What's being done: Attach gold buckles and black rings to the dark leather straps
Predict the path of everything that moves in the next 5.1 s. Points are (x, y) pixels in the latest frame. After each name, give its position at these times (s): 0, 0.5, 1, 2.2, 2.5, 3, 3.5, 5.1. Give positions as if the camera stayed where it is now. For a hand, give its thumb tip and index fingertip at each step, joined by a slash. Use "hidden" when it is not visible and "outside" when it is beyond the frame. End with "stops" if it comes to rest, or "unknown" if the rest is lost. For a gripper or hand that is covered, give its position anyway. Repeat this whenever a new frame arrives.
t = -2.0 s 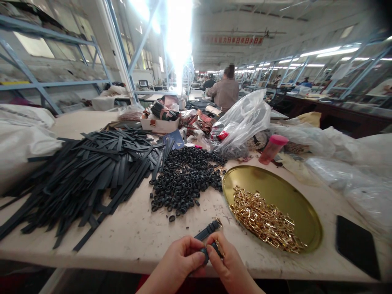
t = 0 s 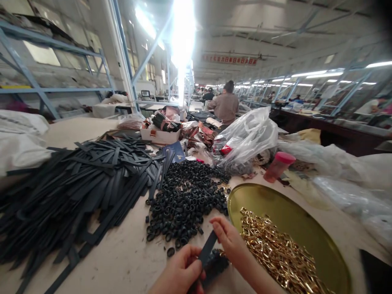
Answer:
dark leather strap: (207, 249) (199, 267) (175, 279) outside outside (208, 288) outside (204, 251)
black keeper ring: hidden hidden (215, 222) (232, 263) (226, 260) (221, 264) hidden hidden
left hand: (202, 262)/(208, 257) (203, 264)/(206, 250) (177, 255)/(177, 244) outside/(223, 290) outside/(221, 289) (212, 288)/outside outside (211, 255)/(210, 266)
right hand: (215, 223)/(210, 225) (219, 221)/(221, 224) (220, 223)/(215, 224) (232, 273)/(229, 262) (230, 257)/(224, 261) (226, 266)/(222, 263) outside/(223, 290) (232, 214)/(234, 217)

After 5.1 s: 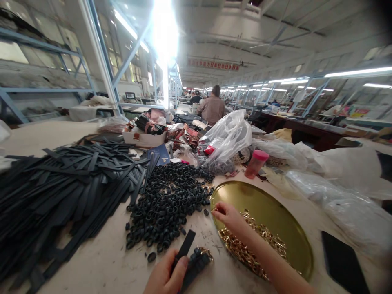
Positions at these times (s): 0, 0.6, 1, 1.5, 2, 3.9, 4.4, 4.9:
dark leather strap: (183, 252) (179, 277) outside outside outside hidden hidden (175, 262)
gold buckle: (214, 211) (190, 286) (202, 293) outside outside hidden hidden hidden
left hand: (189, 254)/(189, 266) (187, 291)/outside outside outside outside unknown
right hand: (213, 212)/(215, 215) outside outside/(207, 280) outside outside (201, 199)/(200, 201) (210, 195)/(209, 195) (205, 202)/(206, 198)

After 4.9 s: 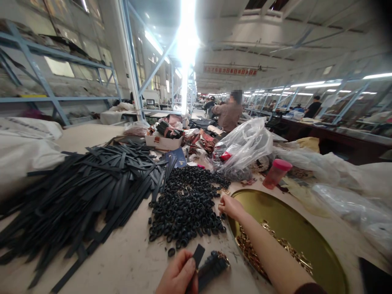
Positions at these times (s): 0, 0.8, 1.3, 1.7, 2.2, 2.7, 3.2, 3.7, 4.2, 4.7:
dark leather strap: (196, 258) (192, 292) (201, 277) (198, 269) (198, 287) outside outside outside outside outside
black keeper ring: hidden hidden (216, 237) (209, 260) (209, 273) outside outside outside hidden hidden
left hand: (199, 259)/(197, 269) (196, 285)/(195, 290) (203, 273)/(201, 284) (200, 266)/(201, 278) (203, 284)/outside outside outside outside outside outside
right hand: (219, 207)/(220, 203) (229, 230)/(227, 233) (217, 242)/(215, 237) (210, 253)/(210, 259) (216, 275)/(217, 280) outside outside outside outside outside

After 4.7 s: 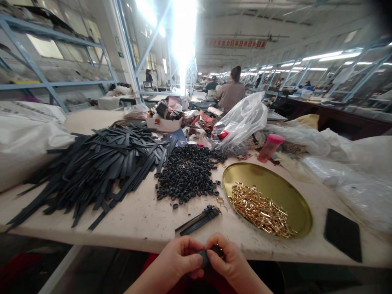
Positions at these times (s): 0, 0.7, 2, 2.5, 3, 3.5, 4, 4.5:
dark leather strap: (203, 258) (208, 253) (210, 270) (203, 220) (190, 214) stops
dark leather strap: hidden hidden hidden hidden hidden (169, 191) (180, 230) (208, 226)
left hand: (206, 258)/(202, 252) (208, 255)/(206, 245) (205, 278)/outside (199, 220)/(201, 210) (129, 184)/(126, 182) (168, 189)/(166, 191) (189, 233)/(182, 231) unknown
right hand: (208, 255)/(207, 257) (212, 250)/(209, 254) (213, 272)/(206, 269) (206, 207)/(204, 204) (208, 211)/(208, 203) (216, 217)/(209, 207) (219, 223)/(216, 229) (213, 211)/(211, 215)

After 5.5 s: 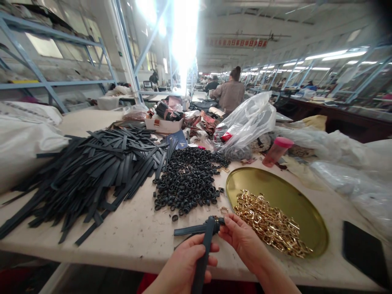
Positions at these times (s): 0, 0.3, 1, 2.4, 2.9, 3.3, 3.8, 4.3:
dark leather strap: (203, 257) (199, 266) (205, 269) hidden (202, 224) (210, 242) (206, 252) (212, 252)
black keeper ring: (222, 220) (222, 234) (220, 240) hidden hidden hidden hidden hidden
gold buckle: hidden hidden hidden hidden (228, 198) (224, 213) (217, 242) (210, 250)
left hand: (210, 247)/(215, 237) (205, 244)/(213, 247) (214, 255)/(217, 256) unknown
right hand: (225, 218)/(224, 219) (226, 234)/(223, 227) (224, 239)/(218, 234) (241, 189)/(243, 190) (231, 197)/(228, 197) (215, 241)/(215, 242) (221, 245)/(219, 237) (215, 253)/(212, 249)

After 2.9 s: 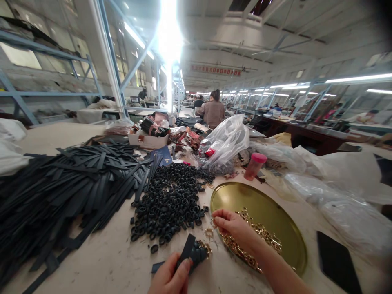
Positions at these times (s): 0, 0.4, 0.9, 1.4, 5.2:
dark leather strap: (184, 256) (191, 281) outside (193, 293) hidden
gold buckle: (213, 220) (208, 239) (199, 279) (191, 291) hidden
left hand: (193, 256)/(193, 265) (190, 285)/(196, 286) outside outside unknown
right hand: (215, 219)/(213, 219) (196, 280)/(197, 280) (203, 283)/(202, 271) outside/(194, 289) (202, 243)/(199, 245)

